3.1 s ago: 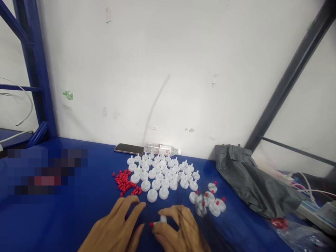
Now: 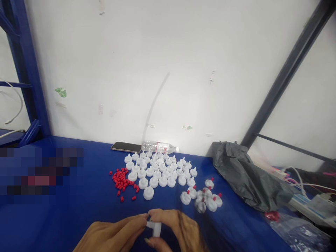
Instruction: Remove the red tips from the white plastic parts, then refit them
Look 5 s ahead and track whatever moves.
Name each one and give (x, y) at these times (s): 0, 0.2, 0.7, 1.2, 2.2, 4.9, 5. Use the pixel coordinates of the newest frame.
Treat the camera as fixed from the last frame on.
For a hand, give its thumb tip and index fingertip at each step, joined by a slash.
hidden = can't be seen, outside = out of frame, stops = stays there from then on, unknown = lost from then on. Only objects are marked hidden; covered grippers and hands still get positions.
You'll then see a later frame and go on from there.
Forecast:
white plastic nozzle cap: (155, 228) (154, 229) (149, 230) (163, 216) hidden (174, 197) (174, 197)
white plastic nozzle cap: (149, 193) (149, 193) (149, 193) (149, 193) (149, 193) (149, 216) (153, 212)
small red tip: hidden hidden hidden (153, 213) hidden (176, 190) (176, 190)
small red tip: (122, 199) (122, 199) (122, 199) (122, 199) hidden hidden (146, 208)

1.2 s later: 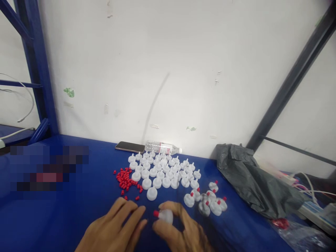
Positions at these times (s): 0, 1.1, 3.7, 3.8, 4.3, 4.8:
white plastic nozzle cap: (166, 217) hidden (177, 199) stops
white plastic nozzle cap: (152, 194) (152, 194) (152, 217) (157, 213) (165, 194) (164, 196)
small red tip: (156, 213) hidden (180, 192) stops
small red tip: (126, 198) hidden hidden (149, 208) (167, 188) (167, 189)
left hand: (135, 220)/(144, 215) (119, 210)/(132, 210) unknown
right hand: (159, 223)/(157, 213) (140, 224)/(148, 189) (147, 225)/(146, 220) (151, 221)/(149, 216) (162, 211)/(164, 194) (179, 177)/(176, 173)

